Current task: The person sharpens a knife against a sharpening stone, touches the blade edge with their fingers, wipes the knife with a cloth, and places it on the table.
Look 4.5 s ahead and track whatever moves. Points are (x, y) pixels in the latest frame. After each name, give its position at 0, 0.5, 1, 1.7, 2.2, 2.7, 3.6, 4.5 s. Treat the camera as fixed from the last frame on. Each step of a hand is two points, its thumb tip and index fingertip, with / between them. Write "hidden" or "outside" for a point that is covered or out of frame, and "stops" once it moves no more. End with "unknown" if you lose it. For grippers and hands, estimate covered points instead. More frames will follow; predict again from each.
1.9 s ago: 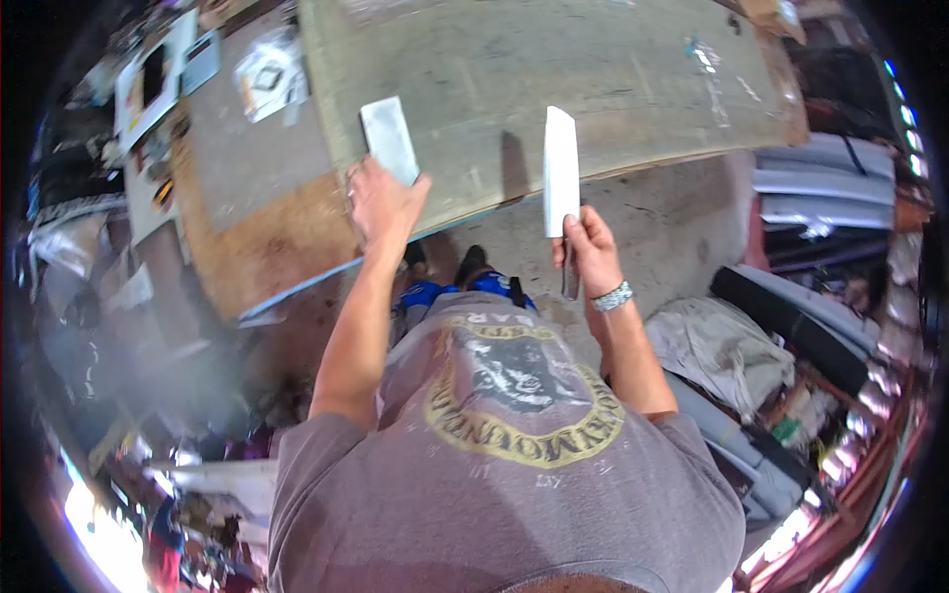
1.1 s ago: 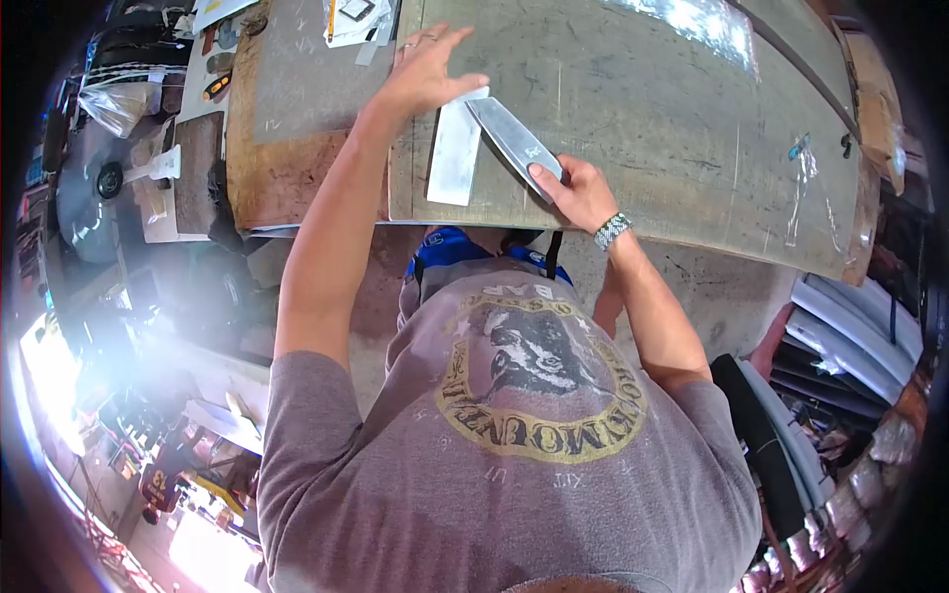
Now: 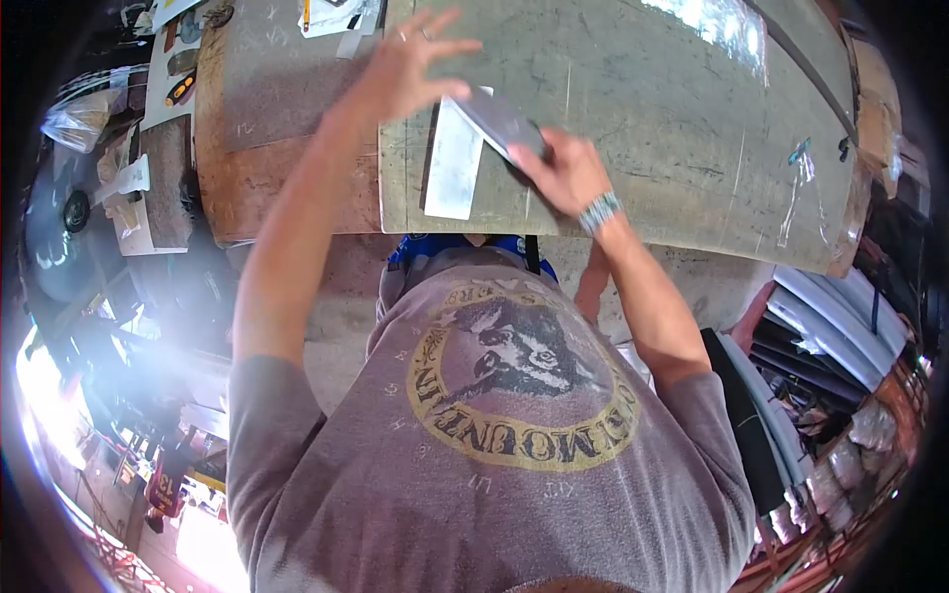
broad steel knife with dark handle: (506, 130) (507, 158) (510, 168) (510, 187) (506, 152) (511, 189) (479, 114) (478, 161)
left hand: (464, 99)/(475, 41) (468, 114)/(452, 33) (477, 125)/(470, 36) (483, 157)/(463, 65) (469, 125)/(483, 85) (459, 146)/(464, 83) (438, 91)/(395, 12) (445, 113)/(412, 49)
right hand: (510, 148)/(531, 149) (513, 177)/(531, 181) (515, 184)/(531, 182) (512, 193)/(528, 187) (514, 173)/(536, 175) (523, 204)/(539, 206) (487, 135)/(502, 132) (485, 182)/(504, 183)

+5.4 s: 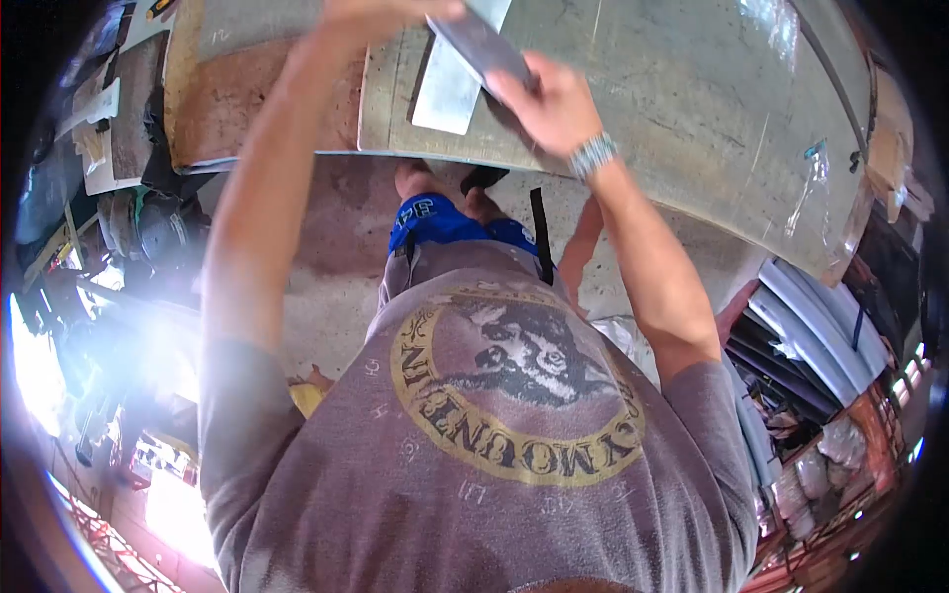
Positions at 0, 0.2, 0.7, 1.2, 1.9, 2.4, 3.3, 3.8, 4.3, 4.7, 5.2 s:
broad steel knife with dark handle: (491, 55) (495, 97) (527, 116) (487, 89) (496, 124) (500, 98) (477, 19) (503, 38) (521, 92) (508, 84) (486, 86)
left hand: (452, 9)/outside (466, 57)/outside (482, 69)/(484, 28) (445, 41)/outside (468, 93)/outside (476, 65)/outside outside outside (494, 56)/outside (478, 48)/outside (460, 56)/outside
right hand: (495, 88)/(510, 88) (504, 122)/(517, 119) (549, 151)/(564, 160) (495, 110)/(523, 120) (507, 151)/(532, 156) (510, 123)/(532, 123) (480, 46)/(510, 61) (510, 62)/(535, 76) (529, 117)/(548, 120) (507, 113)/(530, 124) (489, 121)/(515, 125)

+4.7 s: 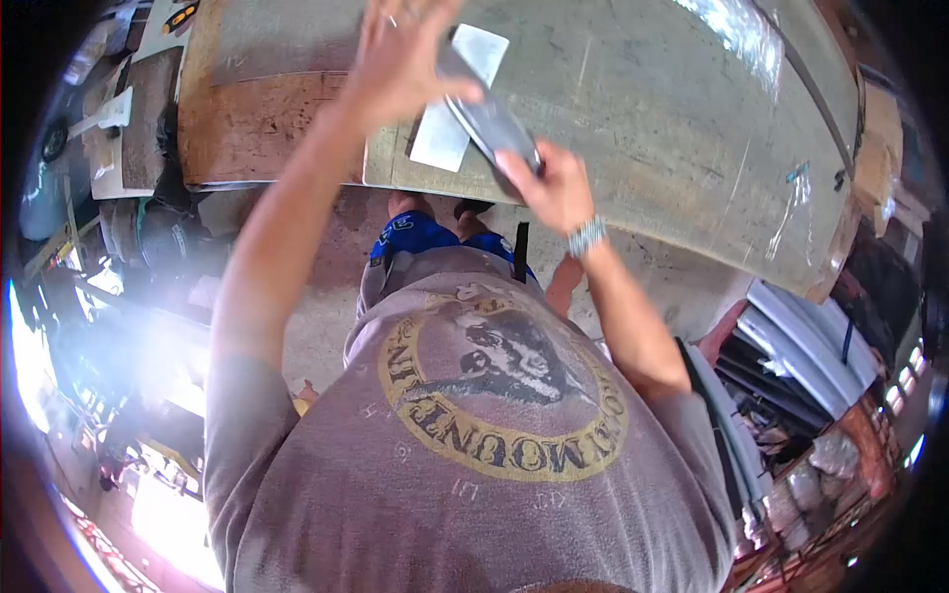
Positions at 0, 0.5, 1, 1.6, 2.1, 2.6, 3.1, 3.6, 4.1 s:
broad steel knife with dark handle: (500, 130) (480, 132) (465, 97) (477, 146) (489, 137) (497, 90) (515, 152) (505, 85) (499, 54)
left hand: (475, 96)/outside (458, 103)/(441, 2) (441, 63)/outside (457, 116)/(445, 11) (474, 108)/(452, 1) (473, 71)/outside (488, 105)/outside (475, 50)/outside (478, 26)/outside
right hand: (498, 157)/(519, 165) (483, 164)/(506, 166) (467, 123)/(496, 133) (474, 163)/(501, 167) (491, 153)/(521, 166) (501, 116)/(524, 124) (519, 175)/(549, 184) (510, 110)/(534, 117) (497, 78)/(524, 92)

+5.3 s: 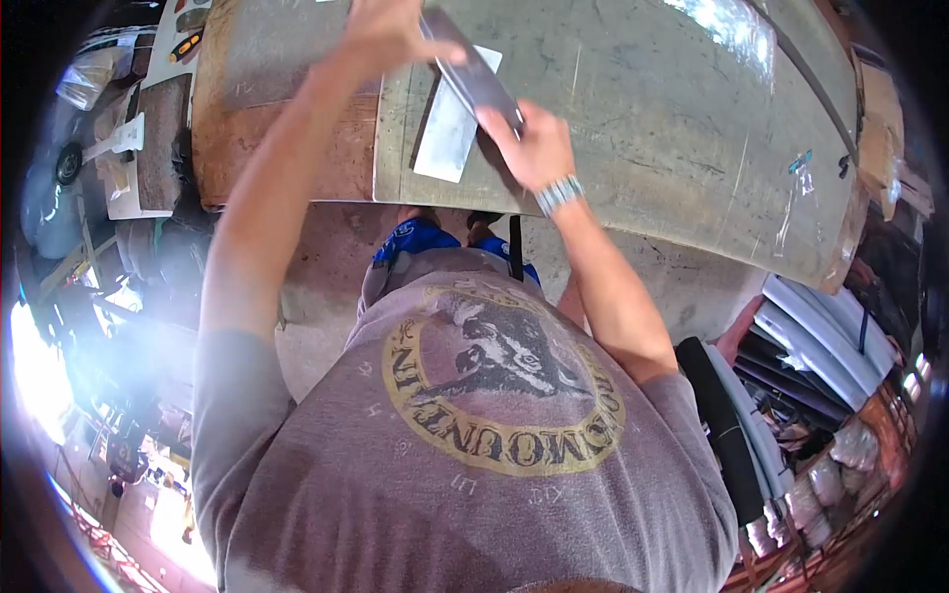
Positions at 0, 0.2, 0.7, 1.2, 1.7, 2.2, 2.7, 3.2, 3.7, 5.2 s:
broad steel knife with dark handle: (480, 87) (498, 144) (501, 94) (516, 148) (506, 116) (484, 61) (495, 100) (478, 53) (479, 75) (476, 80)
left hand: (456, 54)/outside (477, 121)/(471, 20) (470, 67)/outside (485, 113)/(484, 4) (472, 75)/outside (458, 32)/outside (469, 75)/outside (457, 50)/outside (457, 54)/outside (450, 56)/outside
right hand: (480, 114)/(507, 124) (505, 170)/(529, 179) (507, 129)/(534, 138) (523, 172)/(546, 179) (510, 138)/(540, 151) (484, 84)/(510, 99) (492, 112)/(517, 120) (480, 78)/(504, 89) (479, 104)/(504, 110) (473, 104)/(503, 113)

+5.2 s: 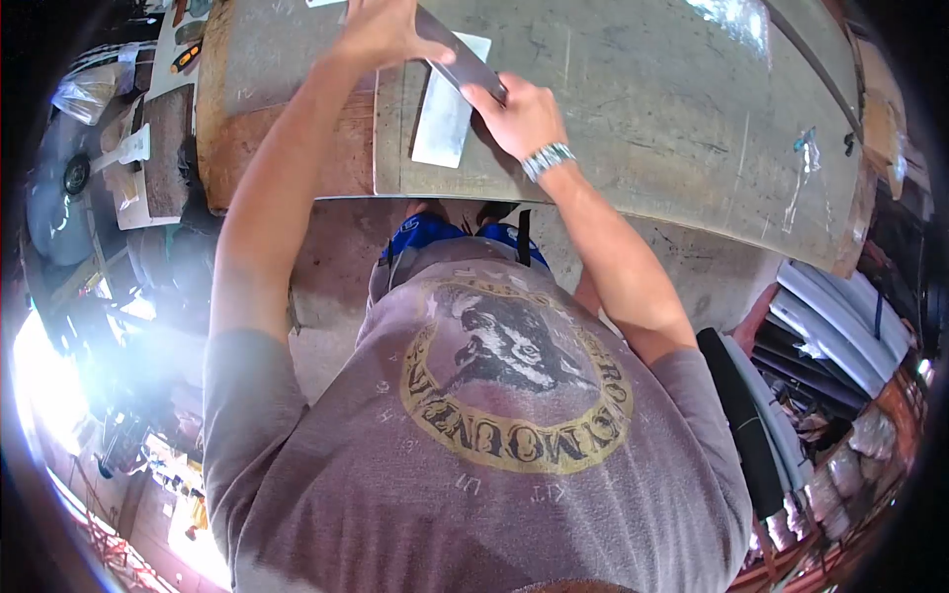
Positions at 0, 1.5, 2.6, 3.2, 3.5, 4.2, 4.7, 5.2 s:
broad steel knife with dark handle: (467, 70) (558, 137) (531, 157) (472, 140) (498, 179) (503, 133) (479, 107) (461, 94)
left hand: (441, 49)/outside (554, 88)/(520, 14) (480, 69)/(481, 53) (398, 99)/(396, 106) (427, 174)/(424, 172) (487, 187)/(467, 115) (462, 160)/(425, 92) (437, 153)/(407, 82)
right hand: (465, 92)/(497, 101) (583, 175)/(570, 223) (564, 185)/(538, 250) (492, 202)/(522, 165) (540, 228)/(518, 188) (534, 183)/(519, 147) (498, 141)/(483, 109) (486, 128)/(472, 104)

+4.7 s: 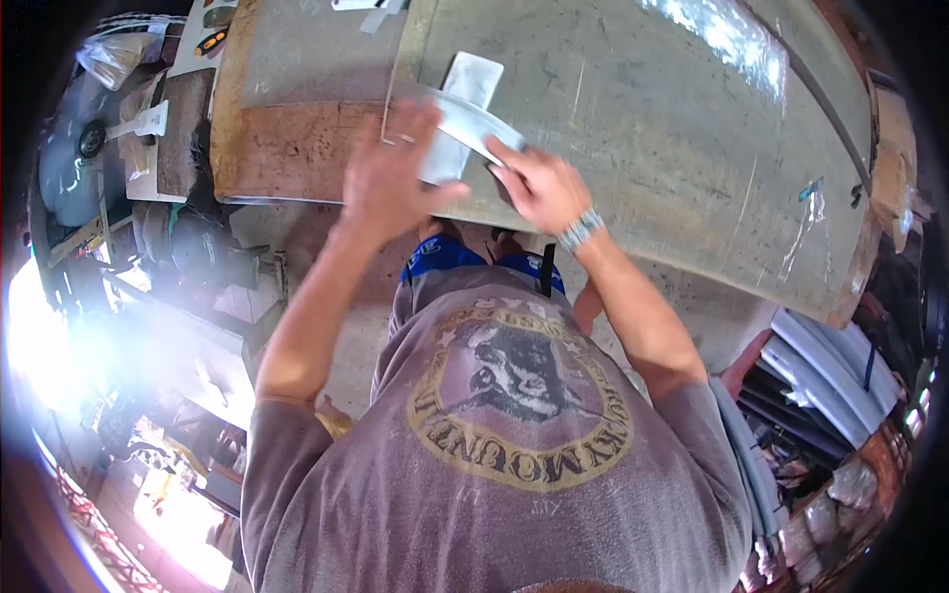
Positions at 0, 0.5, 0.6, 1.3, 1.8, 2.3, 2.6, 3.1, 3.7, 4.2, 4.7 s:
broad steel knife with dark handle: (483, 132) (467, 118) (499, 123) (478, 104) (466, 123) (501, 139) (467, 137) (510, 152) (488, 152) (456, 135) (472, 115)
left hand: (461, 183)/(432, 112) (438, 173)/(417, 100) (470, 183)/(451, 107) (455, 159)/(429, 88) (443, 175)/(413, 110) (487, 192)/(454, 129) (463, 192)/(428, 130) (489, 213)/(464, 147) (472, 210)/(449, 147) (438, 194)/(410, 136) (457, 176)/(434, 106)
right hand: (498, 168)/(487, 134) (488, 154)/(477, 128) (522, 164)/(512, 136) (498, 142)/(488, 118) (489, 156)/(478, 134) (528, 177)/(520, 152) (501, 167)/(489, 143) (538, 189)/(528, 166) (518, 188)/(503, 163) (489, 168)/(474, 147) (499, 150)/(489, 123)

